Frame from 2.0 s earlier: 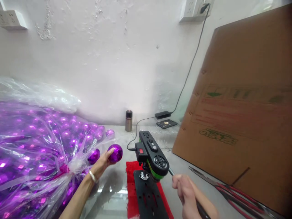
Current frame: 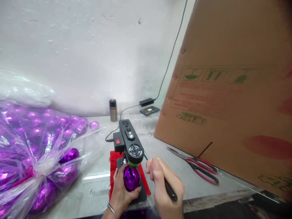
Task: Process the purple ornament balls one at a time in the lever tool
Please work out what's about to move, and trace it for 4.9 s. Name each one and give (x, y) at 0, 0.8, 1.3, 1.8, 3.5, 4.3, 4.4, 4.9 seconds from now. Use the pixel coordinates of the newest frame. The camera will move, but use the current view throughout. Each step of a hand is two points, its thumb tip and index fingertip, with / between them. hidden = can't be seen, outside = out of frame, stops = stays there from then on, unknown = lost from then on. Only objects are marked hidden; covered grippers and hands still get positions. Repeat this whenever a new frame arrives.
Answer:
purple faceted ornament ball: (132, 178) (133, 179) (132, 179) (132, 179) outside hidden hidden hidden
purple faceted ornament ball: (71, 156) (71, 156) (71, 156) (71, 156) (71, 156) (76, 151) (78, 152) (100, 168)
left hand: (138, 186)/(128, 165) (137, 186)/(129, 166) (137, 185)/(129, 166) (136, 186)/(128, 167) outside (83, 144)/(79, 143) (85, 145)/(82, 144) (96, 157)/(103, 159)
right hand: (154, 160)/(150, 181) (156, 171)/(146, 189) (157, 171)/(148, 191) (156, 173)/(148, 191) (155, 162)/(154, 188) (154, 160)/(156, 183) (154, 161)/(153, 182) (152, 154)/(150, 177)

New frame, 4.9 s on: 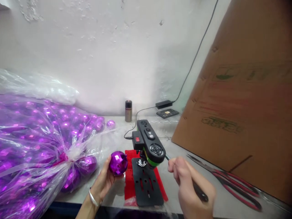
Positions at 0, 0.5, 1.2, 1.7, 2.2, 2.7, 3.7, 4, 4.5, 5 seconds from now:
purple faceted ornament ball: (118, 163) (137, 176) (145, 177) (148, 179) (148, 181) (139, 179) (147, 179) stops
black-handled press lever: (188, 180) (188, 182) (189, 180) (188, 180) (189, 180) (191, 181) (189, 181) (188, 183) (184, 187) (182, 186)
left hand: (113, 152)/(119, 156) (141, 181)/(133, 165) (146, 186)/(139, 165) (152, 189)/(141, 165) (150, 192)/(141, 167) (140, 187)/(130, 169) (150, 187)/(139, 166) (150, 188)/(140, 167) stops
right hand: (177, 156)/(172, 179) (178, 158)/(174, 182) (179, 157)/(173, 179) (178, 156)/(174, 179) (179, 157)/(174, 179) (179, 157)/(176, 181) (179, 158)/(173, 180) (177, 162)/(172, 183) (180, 172)/(168, 190) (180, 176)/(173, 196)

